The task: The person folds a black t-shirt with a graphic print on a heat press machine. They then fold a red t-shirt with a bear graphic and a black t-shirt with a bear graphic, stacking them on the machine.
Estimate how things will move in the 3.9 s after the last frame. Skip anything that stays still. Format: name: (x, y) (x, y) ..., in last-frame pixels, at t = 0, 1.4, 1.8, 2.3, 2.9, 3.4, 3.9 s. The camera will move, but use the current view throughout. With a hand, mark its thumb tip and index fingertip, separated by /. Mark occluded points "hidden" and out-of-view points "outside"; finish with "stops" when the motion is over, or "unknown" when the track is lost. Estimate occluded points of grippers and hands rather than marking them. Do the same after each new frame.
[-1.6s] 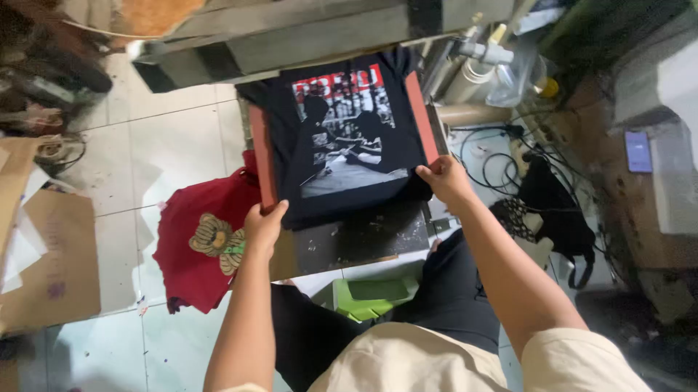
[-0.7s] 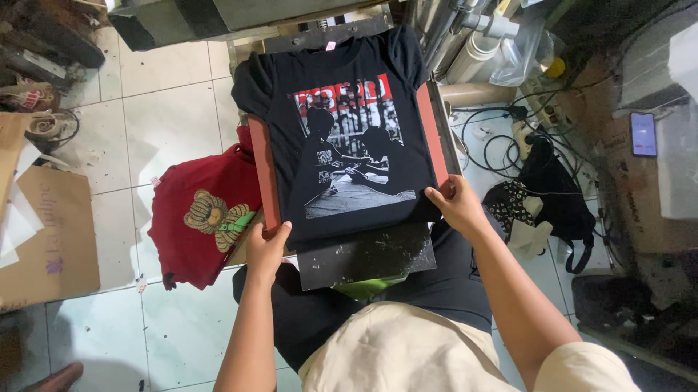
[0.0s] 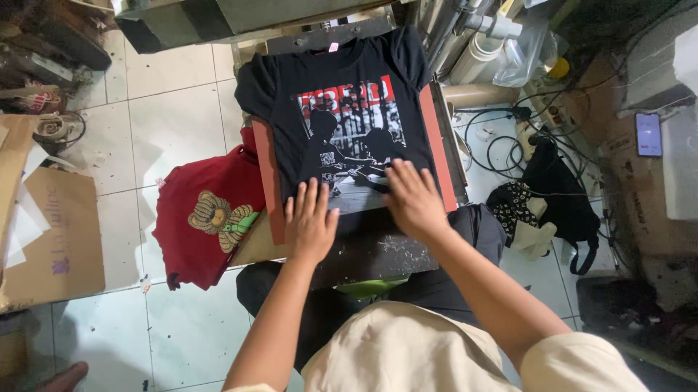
black graphic t-shirt: (345, 136) (355, 165) (355, 174) (362, 128) (359, 196) (361, 195) (360, 189)
left hand: (336, 209)/(326, 184) (299, 186)/(296, 188) (273, 185)/(267, 182) (236, 170)/(226, 160) (301, 256)/(293, 253) (352, 155)/(345, 135) (351, 156)/(352, 152)
right hand: (386, 198)/(387, 169) (414, 164)/(418, 168) (440, 154)/(445, 147) (496, 126)/(502, 106) (454, 223)/(458, 220) (363, 166)/(364, 152) (359, 160)/(360, 149)

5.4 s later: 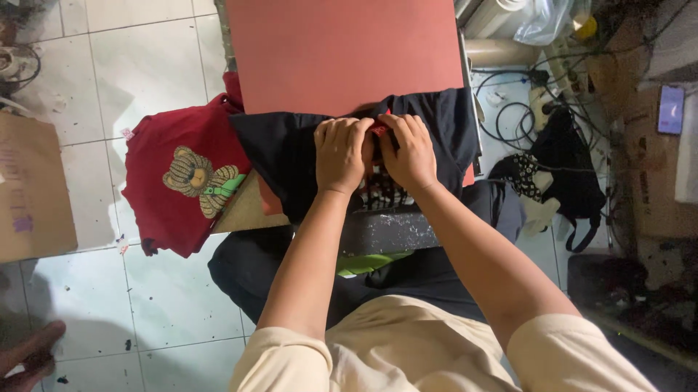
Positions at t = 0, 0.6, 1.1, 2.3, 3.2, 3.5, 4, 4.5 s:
left hand: (364, 131)/(374, 119) (374, 128)/(376, 118) (371, 133)/(374, 126) (368, 147)/(364, 132) (370, 147)/(369, 135) (375, 154)/(372, 139) (375, 152)/(371, 140) (376, 160)/(371, 140)
right hand: (381, 134)/(380, 117) (383, 128)/(386, 123) (388, 134)/(386, 123) (382, 143)/(385, 126) (378, 150)/(379, 134) (382, 148)/(379, 138) (380, 145)/(381, 129) (385, 144)/(382, 137)

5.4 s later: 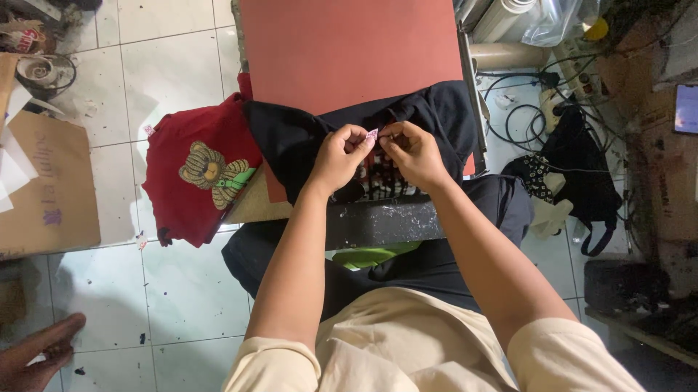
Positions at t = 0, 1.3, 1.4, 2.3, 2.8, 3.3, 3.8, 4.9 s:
left hand: (375, 142)/(371, 141) (369, 147)/(368, 139) (370, 154)/(369, 136) (360, 146)/(360, 136) (359, 152)/(357, 145) (358, 149)/(357, 145) (350, 144)/(352, 143) (343, 142)/(347, 146)
right hand: (386, 143)/(383, 134) (386, 145)/(384, 136) (388, 143)/(387, 132) (378, 145)/(381, 136) (382, 145)/(385, 133) (381, 145)/(384, 134) (382, 142)/(384, 126) (399, 134)/(394, 122)

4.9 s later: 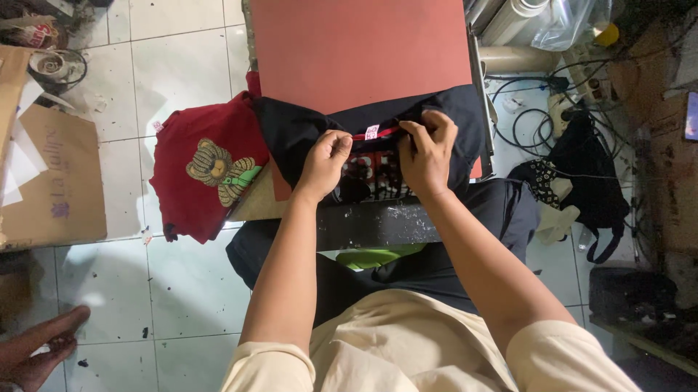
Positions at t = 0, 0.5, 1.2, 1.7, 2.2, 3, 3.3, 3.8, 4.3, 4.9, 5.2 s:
left hand: (350, 140)/(354, 144) (349, 139)/(353, 145) (349, 140)/(352, 144) (351, 141)/(354, 146) (352, 140)/(353, 146) (361, 149)/(359, 132) (357, 149)/(350, 141) (341, 153)/(331, 142) (322, 144)/(319, 131) (334, 138)/(328, 132) (328, 130)/(320, 129)
right hand: (406, 133)/(402, 121) (399, 133)/(402, 123) (400, 139)/(401, 129) (400, 145)/(404, 135) (401, 145)/(405, 136) (384, 144)/(387, 134) stops

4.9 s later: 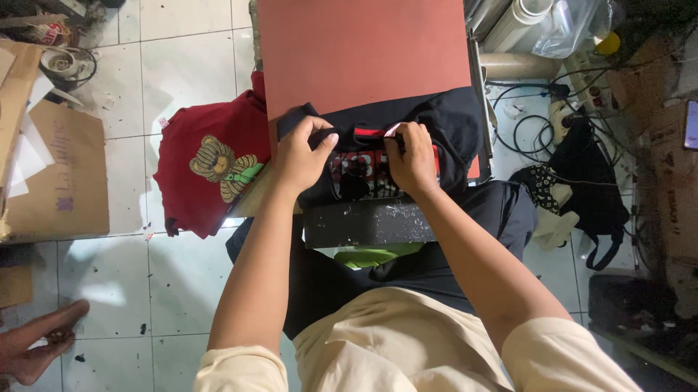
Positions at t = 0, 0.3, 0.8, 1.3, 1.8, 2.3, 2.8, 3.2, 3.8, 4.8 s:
left hand: (337, 139)/(331, 132) (330, 130)/(323, 130) (340, 134)/(332, 118) (368, 144)/(361, 144) (364, 151)/(359, 154) stops
right hand: (386, 141)/(392, 137) (386, 141)/(393, 136) (385, 143)/(391, 139) (389, 150)/(388, 127) (399, 143)/(389, 125) (400, 140)/(394, 128) (396, 140)/(393, 130) (399, 139)/(395, 123) (407, 136)/(399, 121) (403, 148)/(401, 144)

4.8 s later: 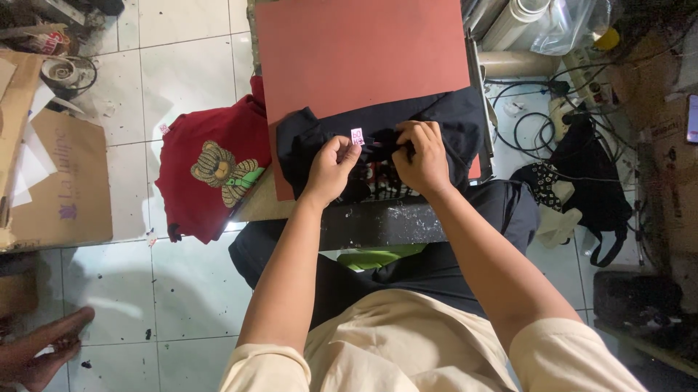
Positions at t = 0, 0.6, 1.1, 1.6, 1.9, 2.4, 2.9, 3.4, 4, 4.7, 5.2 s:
left hand: (360, 149)/(358, 153) (361, 149)/(357, 153) (369, 164)/(361, 145) (359, 150)/(353, 148) (360, 155)/(352, 152) (363, 159)/(352, 152) (362, 158)/(353, 152) (353, 146)/(354, 149) (352, 142)/(350, 157) (353, 154)/(353, 152) (370, 156)/(363, 143)
right hand: (401, 149)/(400, 145) (401, 152)/(400, 139) (401, 147)/(400, 134) (398, 141)/(400, 130) (397, 141)/(400, 131) (396, 140)/(399, 131) (396, 140)/(401, 131) (378, 152)/(395, 127) (378, 152)/(391, 137) (385, 149)/(393, 135) (387, 144)/(395, 134)

